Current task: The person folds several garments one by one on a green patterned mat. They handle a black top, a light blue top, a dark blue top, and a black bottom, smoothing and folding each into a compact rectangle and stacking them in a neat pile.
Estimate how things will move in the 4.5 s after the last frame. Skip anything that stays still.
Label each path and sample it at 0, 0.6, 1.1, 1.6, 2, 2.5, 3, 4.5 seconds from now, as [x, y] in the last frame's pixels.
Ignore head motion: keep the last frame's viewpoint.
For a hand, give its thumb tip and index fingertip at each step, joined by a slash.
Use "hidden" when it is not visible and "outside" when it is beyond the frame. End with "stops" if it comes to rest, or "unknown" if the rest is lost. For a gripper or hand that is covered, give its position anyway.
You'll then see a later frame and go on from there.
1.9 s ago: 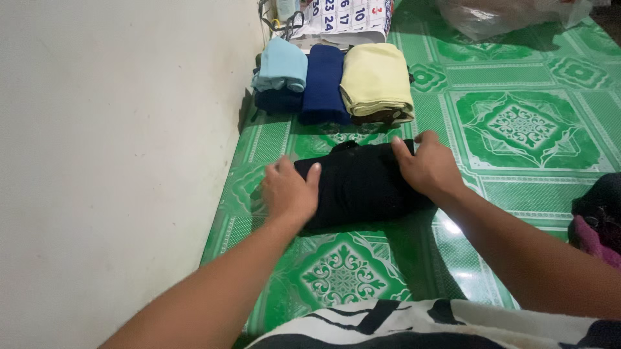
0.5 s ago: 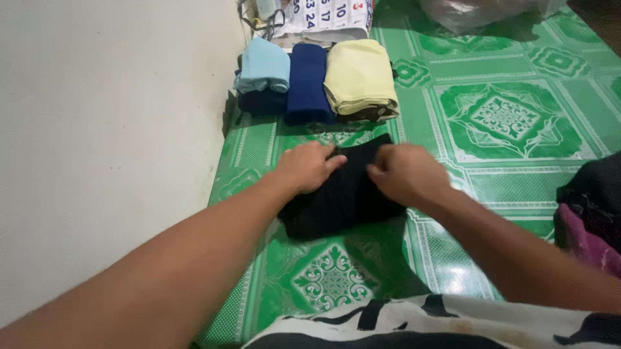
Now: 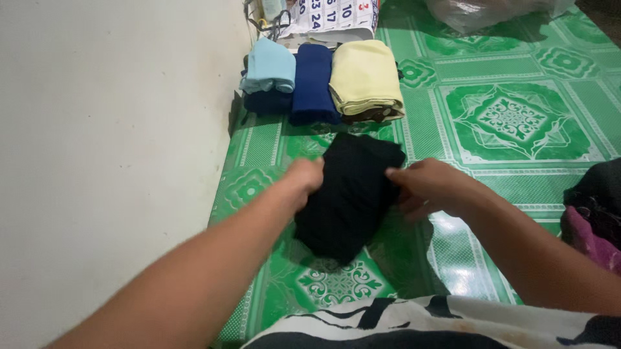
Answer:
black garment: [349, 197] [357, 206] [360, 212] [362, 213] [363, 184] [360, 171] [359, 175] [354, 208]
left hand: [324, 157]/[319, 173] [327, 164]/[317, 181] [383, 209]/[338, 170] [390, 215]/[339, 169] [332, 241]/[340, 197] [334, 170]/[317, 184] [298, 165]/[291, 173] [289, 192]/[266, 189]
right hand: [388, 168]/[400, 187] [381, 153]/[375, 174] [356, 168]/[367, 145] [355, 153]/[370, 152] [378, 132]/[389, 138] [387, 141]/[412, 141] [392, 147]/[414, 163] [385, 184]/[409, 179]

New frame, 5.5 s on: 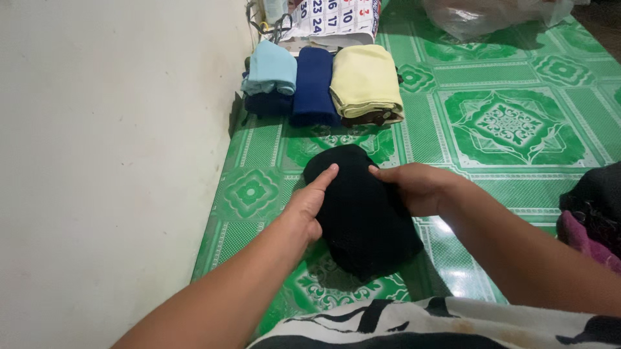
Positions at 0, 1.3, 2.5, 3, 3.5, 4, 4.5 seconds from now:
black garment: [362, 211] [378, 106] [362, 73] [358, 80] [372, 74] stops
light blue garment: [271, 69] [271, 69] [271, 69] [271, 69] [271, 63] [285, 97] [328, 176]
left hand: [334, 166]/[342, 182] [360, 87]/[339, 76] [356, 77]/[329, 62] [321, 83]/[311, 69] [263, 75]/[265, 58] [284, 91]/[286, 106] [271, 144]/[273, 152]
right hand: [370, 170]/[359, 191] [409, 69]/[397, 82] [381, 49]/[384, 29] [347, 60]/[352, 43] [332, 66]/[336, 44] [294, 115]/[304, 91] [314, 155]/[322, 144]

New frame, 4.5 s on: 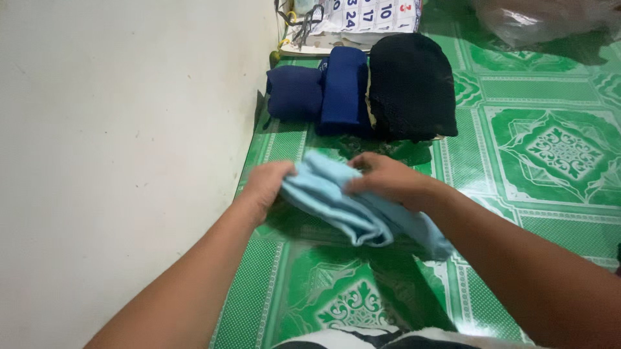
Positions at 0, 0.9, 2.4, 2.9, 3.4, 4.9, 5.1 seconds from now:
light blue garment: [355, 204] [343, 209] [324, 217] [320, 222] [358, 252] [357, 241] [349, 242]
left hand: [295, 167]/[296, 175] [302, 196]/[297, 173] [343, 297]/[329, 264] [327, 301]/[315, 288] [329, 330]/[320, 320] [305, 256]/[287, 224] [326, 342]/[310, 293]
right hand: [344, 189]/[353, 171] [357, 201]/[343, 194] [390, 209]/[393, 180] [388, 239]/[364, 232] [447, 283]/[425, 269] [364, 202]/[356, 170] [357, 231]/[350, 213]

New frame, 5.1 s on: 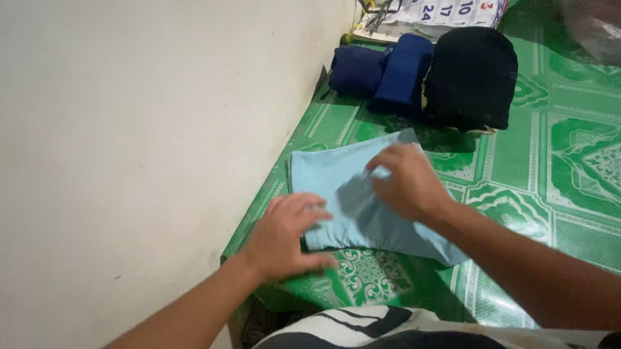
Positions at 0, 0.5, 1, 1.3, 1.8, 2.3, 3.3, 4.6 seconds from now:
light blue garment: [367, 199] [360, 191] [358, 190] [357, 193] [362, 196] [355, 194] [358, 194] [385, 186]
left hand: [329, 259]/[324, 221] [314, 229]/[311, 220] [309, 214]/[298, 201] [314, 215]/[307, 198] [385, 257]/[386, 220] [338, 223]/[343, 212] [391, 253]/[405, 246] [360, 256]/[357, 217]
right hand: [376, 186]/[373, 173] [381, 236]/[369, 227] [410, 189]/[418, 181] [412, 197]/[432, 181] [425, 215]/[455, 218] [413, 223]/[421, 208] [405, 178]/[404, 161] [385, 243]/[370, 221]

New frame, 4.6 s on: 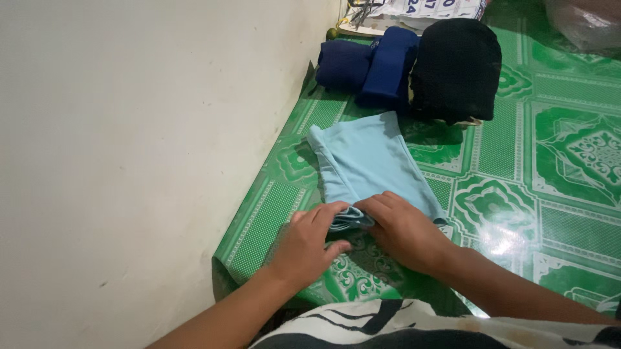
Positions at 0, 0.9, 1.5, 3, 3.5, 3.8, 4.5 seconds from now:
light blue garment: [371, 174] [367, 178] [368, 176] [366, 172] [360, 176] [360, 184] [360, 187]
left hand: [349, 245]/[344, 207] [351, 212]/[340, 226] [351, 197]/[337, 206] [349, 221]/[350, 205] [343, 208]/[339, 200] [342, 207]/[338, 204] [337, 197]/[332, 199]
right hand: [373, 231]/[357, 210] [409, 209]/[407, 208] [415, 189]/[420, 195] [391, 220]/[380, 205] [401, 203]/[397, 196] [399, 203]/[396, 201] [399, 193]/[403, 189]

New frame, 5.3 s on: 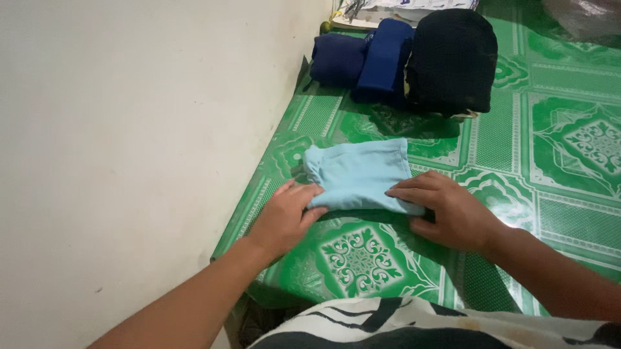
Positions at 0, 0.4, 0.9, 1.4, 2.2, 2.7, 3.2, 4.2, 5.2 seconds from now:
light blue garment: [361, 177] [358, 175] [357, 169] [360, 168] [363, 168] [367, 166] [361, 164] [377, 63] [387, 27]
left hand: [325, 210]/[322, 189] [310, 176]/[306, 176] [315, 149]/[308, 154] [317, 147]/[317, 140] [351, 178]/[347, 156] [339, 179]/[347, 160] [331, 188]/[332, 170] [374, 76]/[374, 69] [381, 37]/[368, 35]
right hand: [410, 221]/[387, 191] [407, 171]/[406, 170] [401, 147]/[408, 150] [394, 145]/[391, 138] [384, 187]/[382, 150] [400, 188]/[385, 149] [395, 161]/[389, 151] [399, 23]/[408, 13] [402, 9]/outside

